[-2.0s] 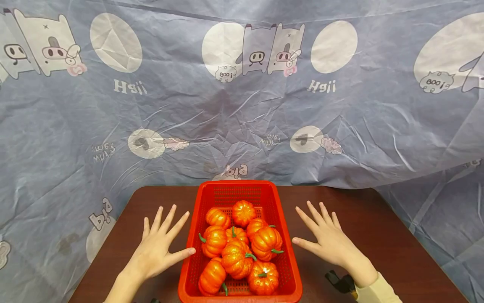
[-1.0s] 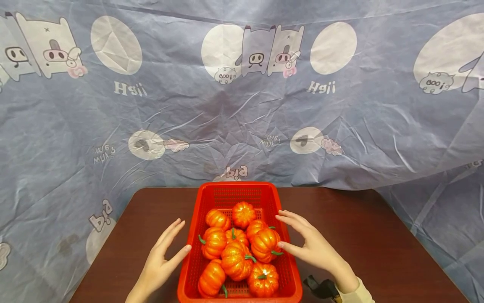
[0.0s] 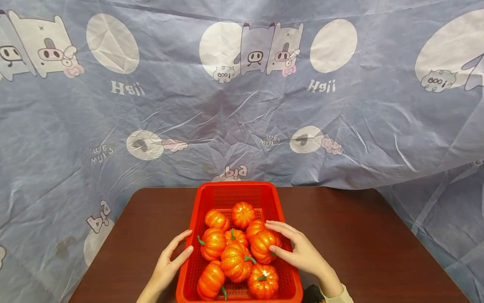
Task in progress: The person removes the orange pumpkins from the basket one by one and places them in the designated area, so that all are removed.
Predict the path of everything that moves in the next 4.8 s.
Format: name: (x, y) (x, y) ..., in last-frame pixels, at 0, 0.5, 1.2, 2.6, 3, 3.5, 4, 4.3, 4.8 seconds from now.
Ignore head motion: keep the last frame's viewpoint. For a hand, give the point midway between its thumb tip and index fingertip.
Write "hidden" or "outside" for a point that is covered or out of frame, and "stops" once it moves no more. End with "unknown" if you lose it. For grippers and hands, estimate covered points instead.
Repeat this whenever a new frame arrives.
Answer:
small orange pumpkin: (265, 246) (265, 246) (266, 241) (304, 220) (303, 224) (300, 222) (300, 215) stops
right hand: (272, 239) (271, 244) (277, 237) (322, 217) (321, 221) (315, 224) (313, 220) (312, 220) (316, 210)

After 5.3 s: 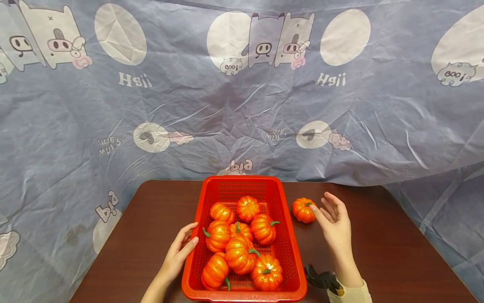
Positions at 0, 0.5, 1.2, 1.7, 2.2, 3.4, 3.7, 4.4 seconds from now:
small orange pumpkin: (240, 254) (240, 254) (240, 254) (240, 254) (240, 254) (240, 256) (240, 249) (256, 217)
right hand: (325, 200) (313, 201) (265, 215) (251, 227) (245, 239) (246, 252) (247, 244) (266, 210)

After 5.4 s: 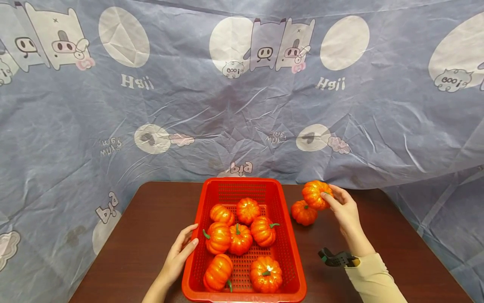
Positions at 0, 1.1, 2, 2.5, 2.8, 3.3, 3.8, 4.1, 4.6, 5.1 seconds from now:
small orange pumpkin: (317, 194) (331, 204) (329, 211) stops
right hand: (332, 189) (346, 197) (343, 206) (344, 207) (345, 204) (340, 189) (315, 175) (291, 175) (255, 185) (232, 203)

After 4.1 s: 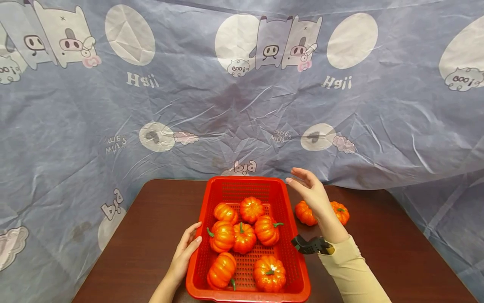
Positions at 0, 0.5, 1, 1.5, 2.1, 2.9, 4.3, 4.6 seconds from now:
small orange pumpkin: (222, 237) (222, 237) (222, 237) (222, 237) (222, 236) (223, 232) (275, 182) (300, 179)
right hand: (296, 174) (260, 184) (237, 202) (228, 220) (228, 230) (233, 226) (290, 181) (318, 182)

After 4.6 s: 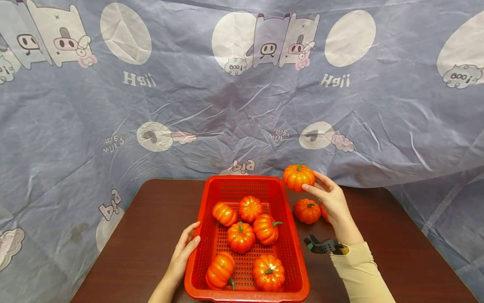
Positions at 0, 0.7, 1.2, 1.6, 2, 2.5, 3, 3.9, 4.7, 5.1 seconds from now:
small orange pumpkin: (299, 178) (339, 184) (356, 192) (363, 200) (364, 206) (361, 212) stops
right hand: (316, 180) (355, 185) (371, 197) (378, 204) (379, 210) (375, 216) (374, 217) (376, 197) (335, 178) (308, 179)

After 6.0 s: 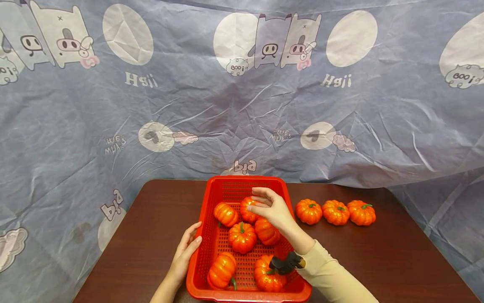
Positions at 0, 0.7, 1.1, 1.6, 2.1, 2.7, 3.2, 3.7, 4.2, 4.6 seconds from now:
small orange pumpkin: (243, 237) (243, 237) (243, 237) (242, 239) (241, 238) (241, 227) (252, 218) (274, 212) (304, 214) (317, 223)
right hand: (255, 198) (245, 210) (243, 218) (246, 225) (247, 229) (248, 217) (263, 208) (289, 200) (320, 203) (334, 214)

